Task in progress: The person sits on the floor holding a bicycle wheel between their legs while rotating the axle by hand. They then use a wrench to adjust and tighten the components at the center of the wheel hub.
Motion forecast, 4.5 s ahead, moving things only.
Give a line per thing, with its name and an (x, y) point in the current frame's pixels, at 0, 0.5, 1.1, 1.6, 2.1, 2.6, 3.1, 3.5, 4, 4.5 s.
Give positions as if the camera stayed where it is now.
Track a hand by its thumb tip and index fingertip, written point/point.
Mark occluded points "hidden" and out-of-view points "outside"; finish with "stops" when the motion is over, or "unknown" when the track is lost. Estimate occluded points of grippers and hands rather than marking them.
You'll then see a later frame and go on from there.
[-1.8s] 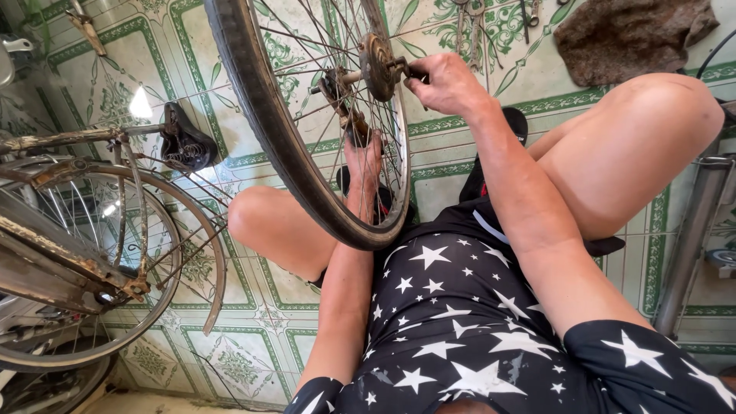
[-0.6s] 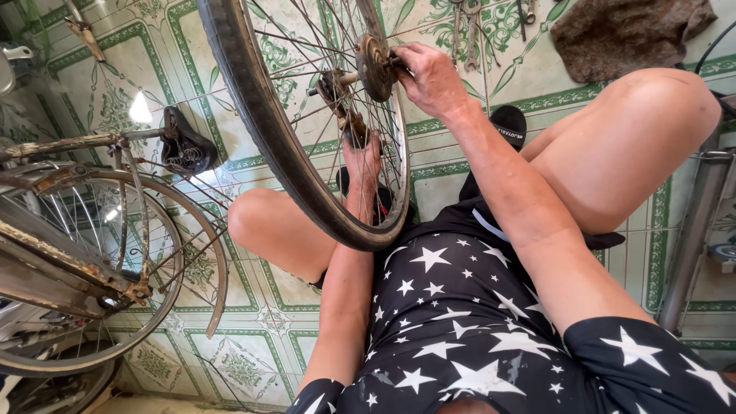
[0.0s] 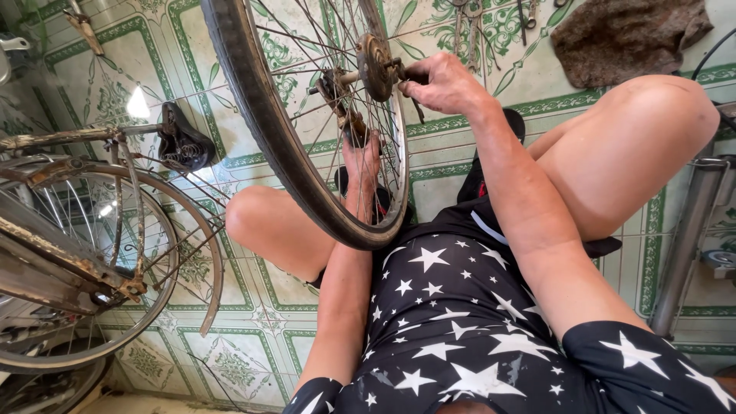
small dark wrench: (412, 85) (409, 83) (405, 70) (411, 69) (409, 84) (410, 84) (406, 69) (405, 68) (411, 84) (410, 83)
right hand: (403, 86)/(402, 71) (401, 83)/(401, 66) (404, 71)/(396, 57) (406, 74)/(403, 58) (400, 83)/(401, 67) (400, 83)/(398, 68) (404, 68)/(398, 55) (404, 69)/(398, 55) (403, 84)/(399, 67) (401, 82)/(397, 67)

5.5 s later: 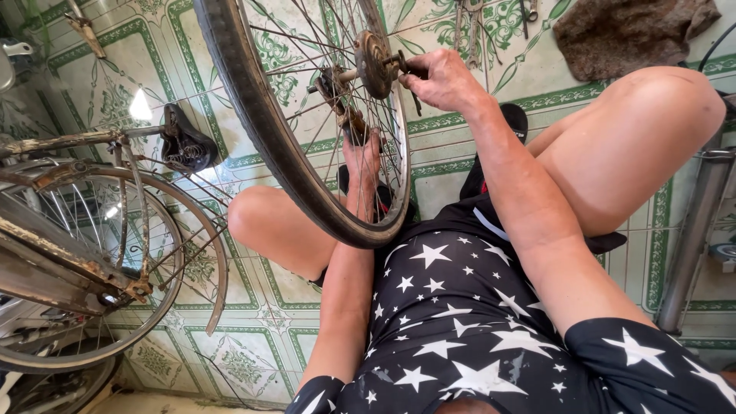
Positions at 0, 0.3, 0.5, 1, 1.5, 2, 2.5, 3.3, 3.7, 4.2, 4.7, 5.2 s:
right hand: (405, 79)/(404, 65) (401, 80)/(399, 63) (397, 83)/(395, 71) (395, 80)/(394, 78) (395, 80)/(396, 86) (401, 74)/(401, 67) (408, 77)/(405, 68) (399, 80)/(394, 70) stops

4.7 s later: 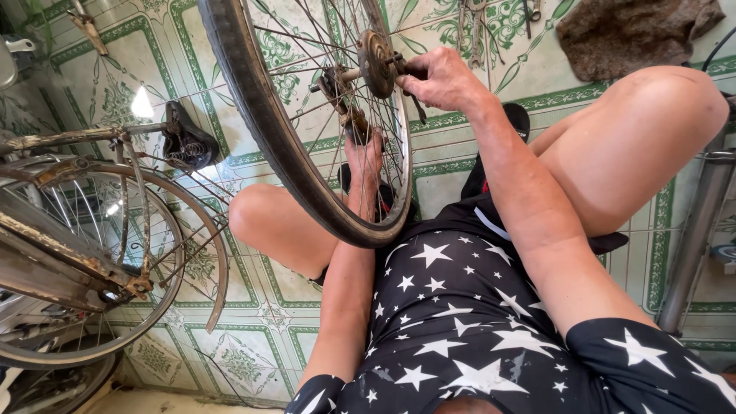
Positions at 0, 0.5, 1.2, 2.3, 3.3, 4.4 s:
small dark wrench: (413, 84) (411, 78) (407, 66) (409, 68) (412, 81) (408, 67)
right hand: (400, 80)/(399, 66) (404, 78)/(399, 66) (404, 69)/(400, 57) (405, 72)/(402, 65) (404, 80)/(403, 64) (399, 64)/(391, 47)

